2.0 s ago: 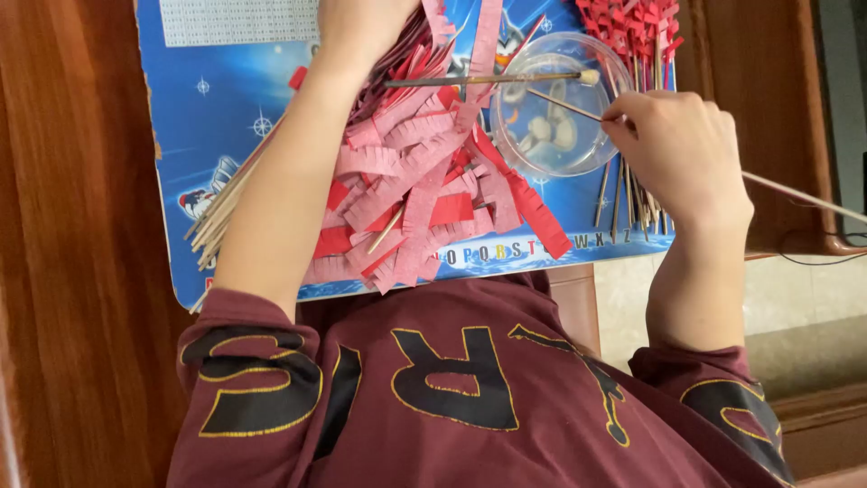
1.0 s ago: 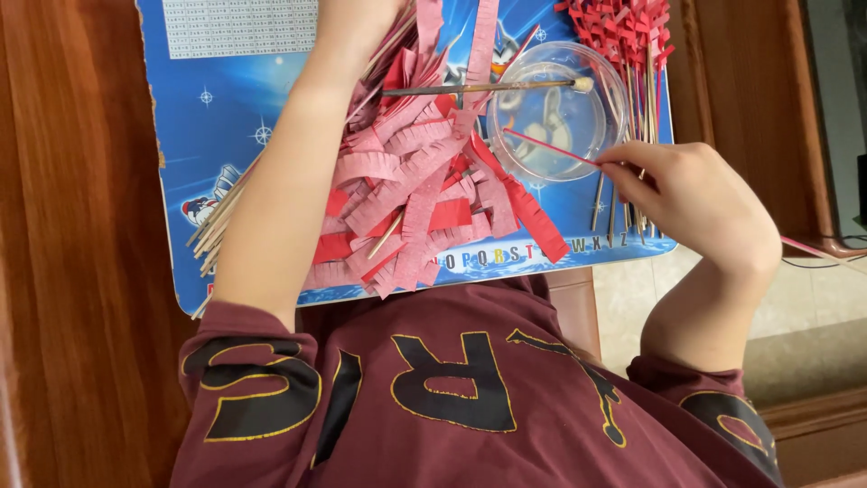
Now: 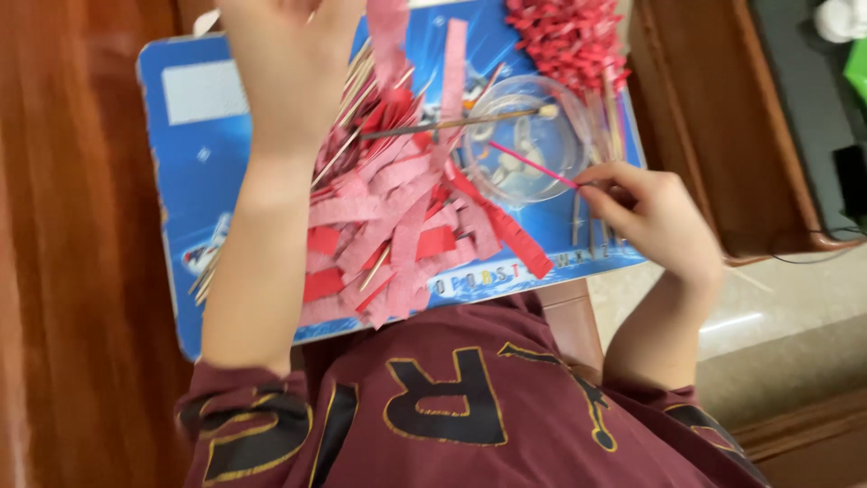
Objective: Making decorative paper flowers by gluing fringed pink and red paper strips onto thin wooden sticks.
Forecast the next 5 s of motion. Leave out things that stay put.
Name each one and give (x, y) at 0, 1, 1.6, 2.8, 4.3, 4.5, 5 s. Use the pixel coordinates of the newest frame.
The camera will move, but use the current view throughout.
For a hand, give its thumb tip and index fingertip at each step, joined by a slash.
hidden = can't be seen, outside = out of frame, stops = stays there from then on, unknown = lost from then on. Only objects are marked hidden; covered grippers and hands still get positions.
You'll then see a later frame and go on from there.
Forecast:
thin wooden stick with a pink side: (616, 205) (599, 161) (590, 165) (577, 170) (562, 172) (560, 170) (547, 160)
fringed red and pink paper strip: hidden (559, 109) (555, 120) (557, 114) (579, 131) (573, 123) (556, 108)
right hand: (585, 195)/(581, 183) (611, 176)/(604, 169) (602, 179)/(595, 172) (587, 186)/(583, 178) (574, 192)/(563, 183) (567, 191)/(558, 178) (572, 159)/(578, 140)

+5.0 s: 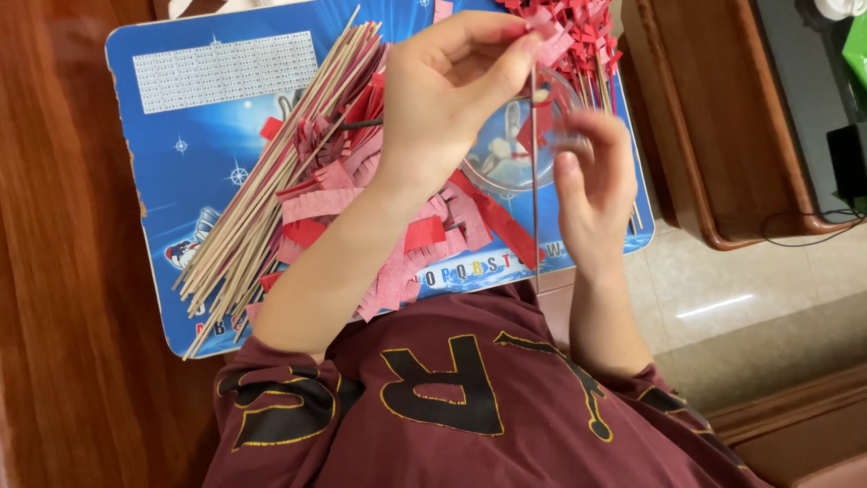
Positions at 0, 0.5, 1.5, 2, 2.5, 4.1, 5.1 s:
thin wooden stick with a pink side: (534, 149) (523, 156) (500, 118) (488, 112) (487, 124) (489, 125) (482, 148)
fringed red and pink paper strip: (542, 95) (549, 119) hidden hidden (458, 44) (469, 20) (479, 63)
right hand: (559, 147)/(566, 127) (560, 140)/(562, 118) (504, 212)/(510, 163) (517, 187)/(524, 177) (514, 183)/(519, 180) (514, 188)/(513, 186) (538, 188)/(512, 202)

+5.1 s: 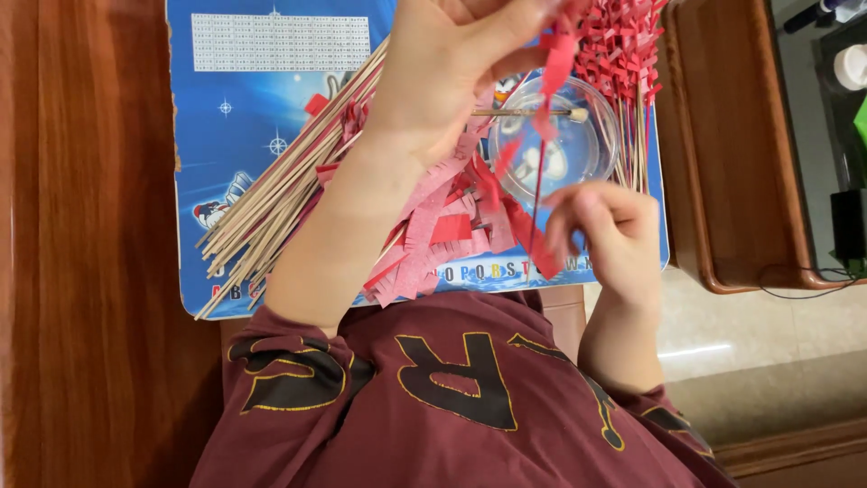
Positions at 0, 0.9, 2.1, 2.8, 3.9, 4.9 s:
thin wooden stick with a pink side: (542, 152) (509, 163) (516, 156) (519, 131) (529, 131) (547, 133)
fringed red and pink paper strip: (555, 70) (522, 88) (542, 74) (568, 37) (590, 48) (593, 80)
left hand: outside outside outside outside outside (546, 17)/outside
right hand: (575, 202)/(547, 212) (503, 225)/(502, 220) (525, 222)/(499, 218) (521, 212)/(506, 210) (532, 214)/(505, 218) (546, 214)/(519, 227)

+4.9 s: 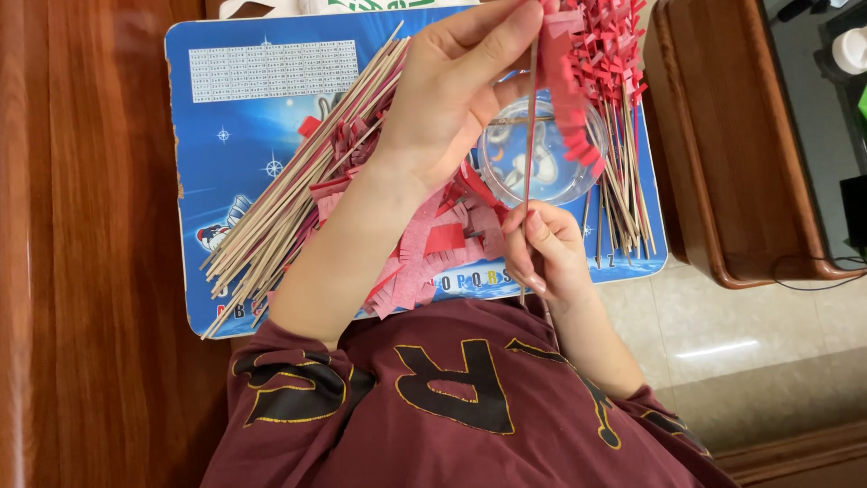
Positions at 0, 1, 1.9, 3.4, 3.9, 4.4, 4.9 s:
thin wooden stick with a pink side: (530, 136) (533, 141) (531, 136) (555, 137) (559, 144) (558, 141) (530, 135)
fringed red and pink paper strip: (566, 81) (559, 92) (569, 79) (592, 74) (594, 77) (593, 65) (550, 43)
left hand: (515, 26)/(540, 5) (527, 49)/(554, 4) (529, 33)/(552, 10) (551, 57)/(580, 44) (560, 67)/(588, 47) (563, 68)/(584, 61) (527, 48)/(541, 37)
right hand: (539, 214)/(513, 228) (534, 214)/(516, 234) (528, 203)/(513, 206) (554, 202)/(533, 202) (559, 204)/(534, 210) (558, 192)/(522, 192) (547, 162)/(541, 154)

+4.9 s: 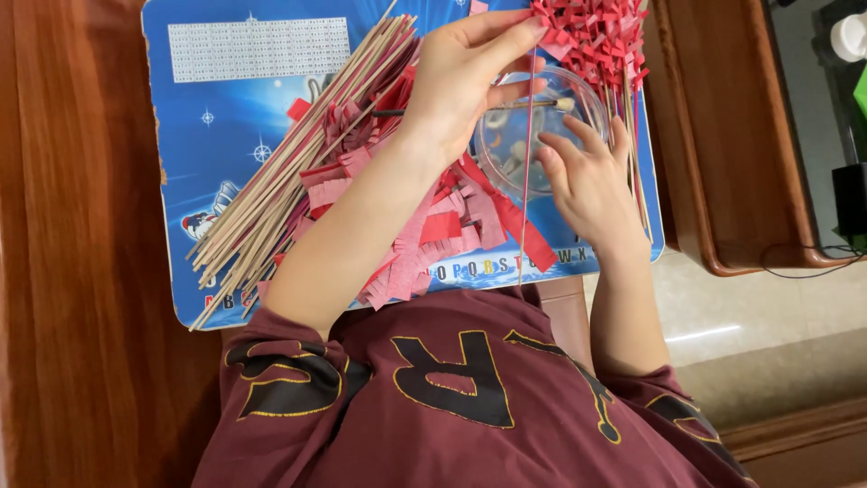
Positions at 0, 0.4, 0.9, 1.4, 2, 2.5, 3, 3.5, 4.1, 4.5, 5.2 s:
thin wooden stick with a pink side: (530, 122) (533, 138) (551, 151) (562, 122) (584, 122) (588, 126) (587, 138) (587, 138) (580, 127) (580, 128) (567, 133)
fringed red and pink paper strip: (553, 24) (556, 42) (574, 61) (574, 31) (599, 37) (605, 43) (611, 54) (619, 54) (603, 41) (592, 41) (576, 15)
left hand: (529, 29)/(543, 18) (540, 48)/(551, 45) (561, 68)/(573, 67) (552, 38)/(565, 30) (572, 58)/(591, 43) (575, 73)/(604, 65) (592, 107)/(609, 91) (593, 116)/(611, 111) (579, 89)/(602, 88) (581, 88)/(601, 83) (570, 94)/(591, 86)
right hand: (546, 151)/(540, 143) (635, 137)/(600, 107) (633, 152)/(595, 99) (552, 160)/(567, 133) (579, 161)/(576, 143) (589, 171)/(571, 149) (586, 178)/(555, 173) (583, 182)/(554, 188) (570, 172)/(550, 172) (586, 178)/(551, 196) (569, 186)/(528, 194)

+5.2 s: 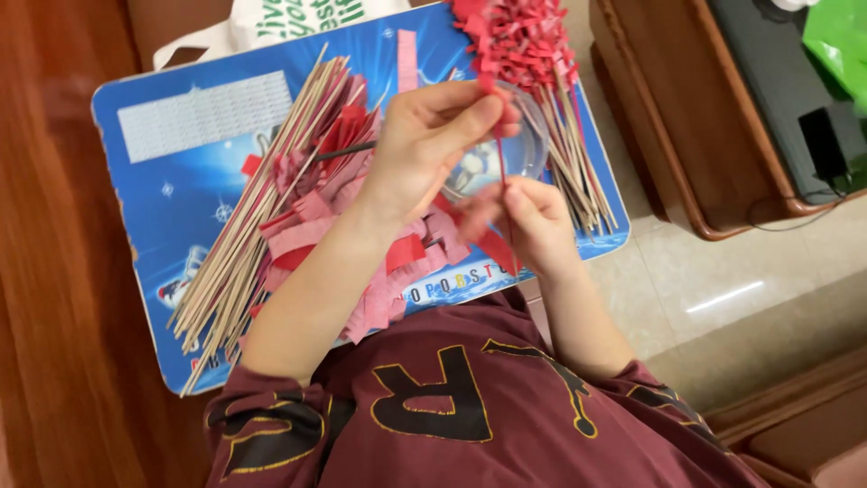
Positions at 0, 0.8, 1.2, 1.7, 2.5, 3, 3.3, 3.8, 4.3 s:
thin wooden stick with a pink side: (499, 142) (580, 106) (578, 105) hidden hidden hidden hidden hidden hidden
fringed red and pink paper strip: (480, 34) (583, 19) hidden hidden hidden hidden hidden hidden hidden
plain thin wooden stick: hidden hidden hidden hidden (245, 157) (476, 174) (693, 122) (627, 165) (639, 150)
left hand: (487, 108)/(507, 96) (459, 101)/(479, 66) (339, 193)/(345, 165) (276, 178)/(266, 157) (275, 115)/(271, 117) (457, 191)/(453, 175) (426, 185)/(422, 145) (365, 168)/(358, 141) (368, 166)/(366, 143)
right hand: (514, 191)/(480, 205) (582, 138)/(574, 137) (593, 102)/(597, 102) (550, 122)/(546, 112) (514, 139)/(511, 126) (509, 158)/(495, 145) (739, 86)/(707, 98) (657, 63)/(634, 75) unknown

